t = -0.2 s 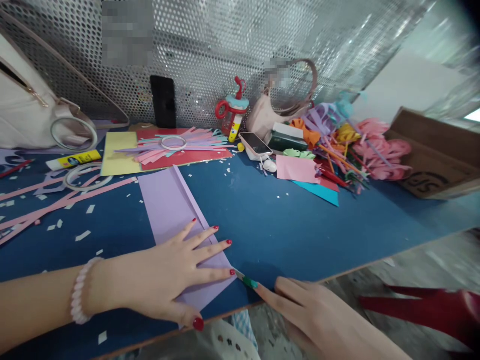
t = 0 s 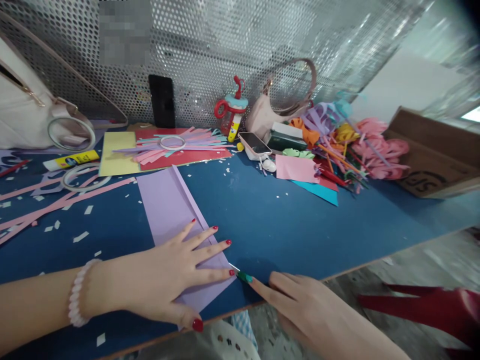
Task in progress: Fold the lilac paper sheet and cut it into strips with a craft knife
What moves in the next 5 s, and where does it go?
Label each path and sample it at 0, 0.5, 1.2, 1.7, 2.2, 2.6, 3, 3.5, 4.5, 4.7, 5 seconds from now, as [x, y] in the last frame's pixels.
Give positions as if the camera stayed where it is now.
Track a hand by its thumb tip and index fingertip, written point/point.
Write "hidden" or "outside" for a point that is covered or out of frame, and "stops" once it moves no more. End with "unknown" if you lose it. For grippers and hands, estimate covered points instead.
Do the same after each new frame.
lilac paper sheet: [182, 226] [182, 226] [182, 246] [184, 254] [184, 252] [183, 252] [184, 251] stops
green craft knife: [246, 278] [240, 268] [245, 273] [248, 285] [242, 280] [242, 280] [246, 279] [247, 280] [241, 274] [242, 274] [238, 266]
left hand: [201, 333]/[235, 274] [199, 331]/[234, 273] [209, 240]/[209, 241] [215, 261]/[223, 255] [196, 326]/[226, 267] [202, 337]/[231, 274] [201, 333]/[229, 272] [206, 332]/[229, 272] unknown
right hand: [287, 300]/[252, 283] [273, 287]/[244, 271] [278, 290]/[246, 276] [289, 308]/[250, 292] [278, 300]/[245, 286] [276, 299]/[244, 286] [285, 300]/[247, 285] [287, 305]/[248, 286] [275, 296]/[244, 279] [274, 294]/[241, 276] [265, 287]/[238, 271]

